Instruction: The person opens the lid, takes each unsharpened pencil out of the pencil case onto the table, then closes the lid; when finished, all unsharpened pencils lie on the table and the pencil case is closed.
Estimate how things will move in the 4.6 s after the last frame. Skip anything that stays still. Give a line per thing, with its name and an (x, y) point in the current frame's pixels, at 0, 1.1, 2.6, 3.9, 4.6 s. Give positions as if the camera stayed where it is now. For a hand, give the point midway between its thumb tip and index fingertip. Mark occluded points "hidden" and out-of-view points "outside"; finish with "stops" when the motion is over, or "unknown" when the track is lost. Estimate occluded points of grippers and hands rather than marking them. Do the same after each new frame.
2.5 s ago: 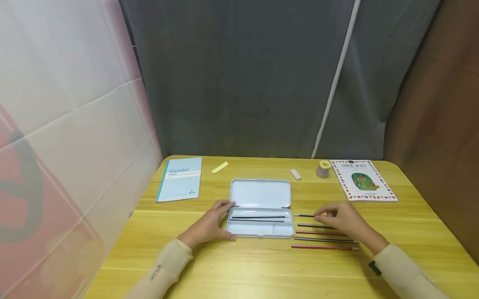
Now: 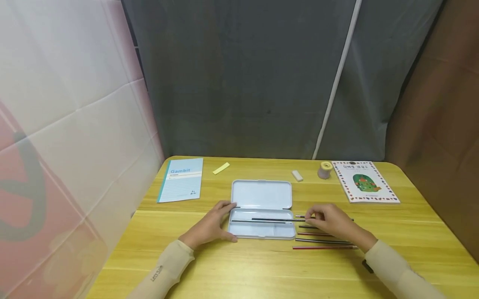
black striped pencil: (281, 219) (322, 253) stops
right hand: (295, 220) (335, 249) (284, 209) (271, 219) (270, 216)

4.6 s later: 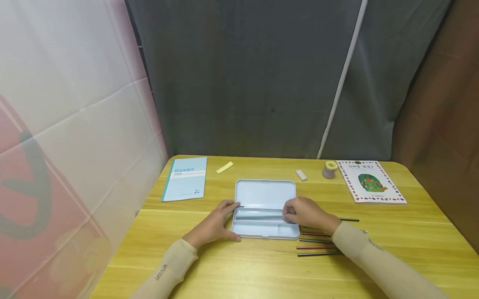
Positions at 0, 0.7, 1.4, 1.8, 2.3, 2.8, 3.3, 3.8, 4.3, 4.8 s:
teal pencil: (266, 217) (299, 231) (326, 264) (333, 264) stops
right hand: (274, 215) (312, 232) (338, 260) (343, 263) (331, 246) (291, 218) (276, 218) (274, 224) (277, 225) (279, 222)

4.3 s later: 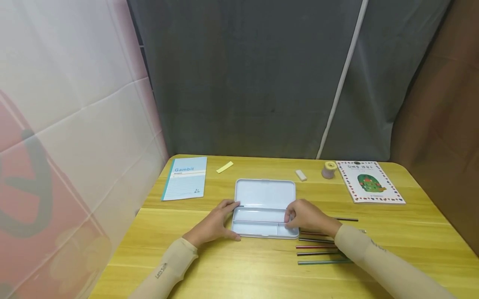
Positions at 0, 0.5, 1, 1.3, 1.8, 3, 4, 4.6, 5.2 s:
light blue pencil case: (266, 209) (266, 209) (266, 209) (266, 209) (266, 209) (266, 209) (266, 210) (265, 218) (264, 221)
red pencil: hidden (265, 221) (290, 207) (316, 201) (329, 203) (324, 208) stops
right hand: (276, 224) (279, 222) (301, 209) (326, 204) (339, 206) (328, 199) (281, 177) (280, 202) (273, 226)

